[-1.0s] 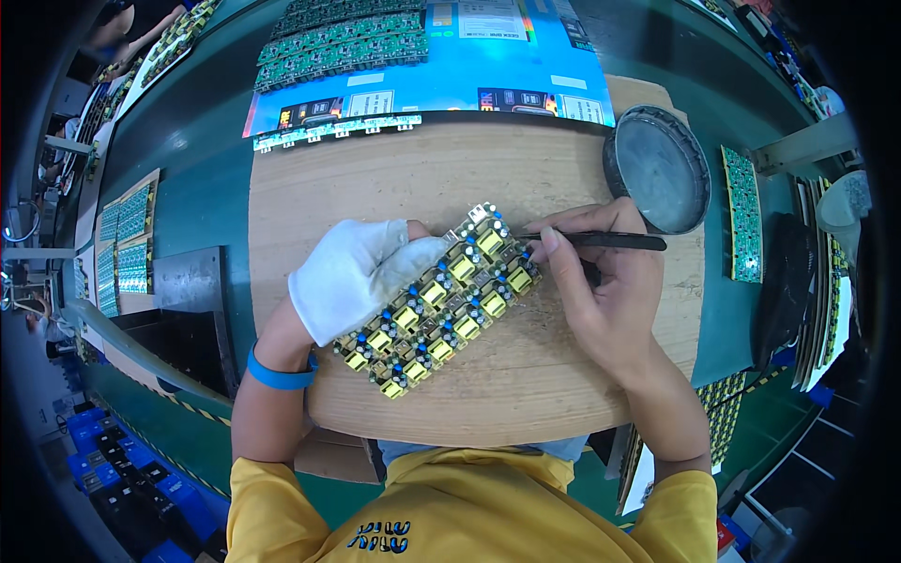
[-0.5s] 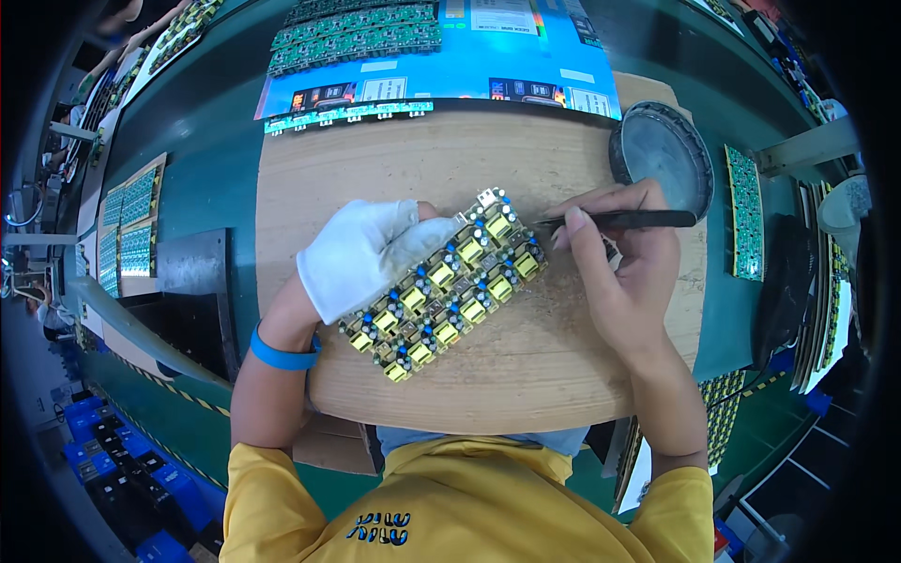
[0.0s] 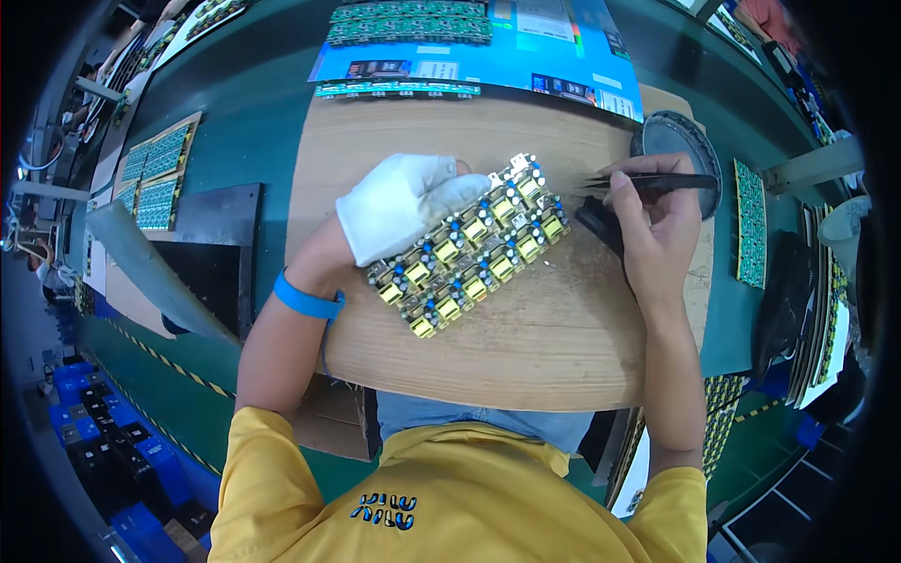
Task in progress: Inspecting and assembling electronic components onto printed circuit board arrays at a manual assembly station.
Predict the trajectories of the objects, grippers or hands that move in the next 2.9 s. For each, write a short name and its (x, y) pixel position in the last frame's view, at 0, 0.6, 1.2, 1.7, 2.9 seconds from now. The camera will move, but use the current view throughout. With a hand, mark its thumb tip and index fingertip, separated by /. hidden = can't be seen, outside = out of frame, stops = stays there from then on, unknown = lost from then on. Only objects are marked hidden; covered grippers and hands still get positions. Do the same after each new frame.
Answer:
circuit board panel with yellow transformers: (467, 248) (463, 212) (462, 166) (443, 131) (447, 126)
black tweezers: (650, 182) (596, 210) (595, 225) (583, 250) (596, 203)
left hand: (480, 186)/(472, 203) (454, 139)/(467, 146) (414, 90)/(436, 96) (370, 78)/(395, 74) (378, 85)/(399, 82)
right hand: (619, 175)/(630, 170) (584, 195)/(587, 183) (577, 231)/(572, 216) (562, 260)/(553, 236) (583, 205)/(575, 185)

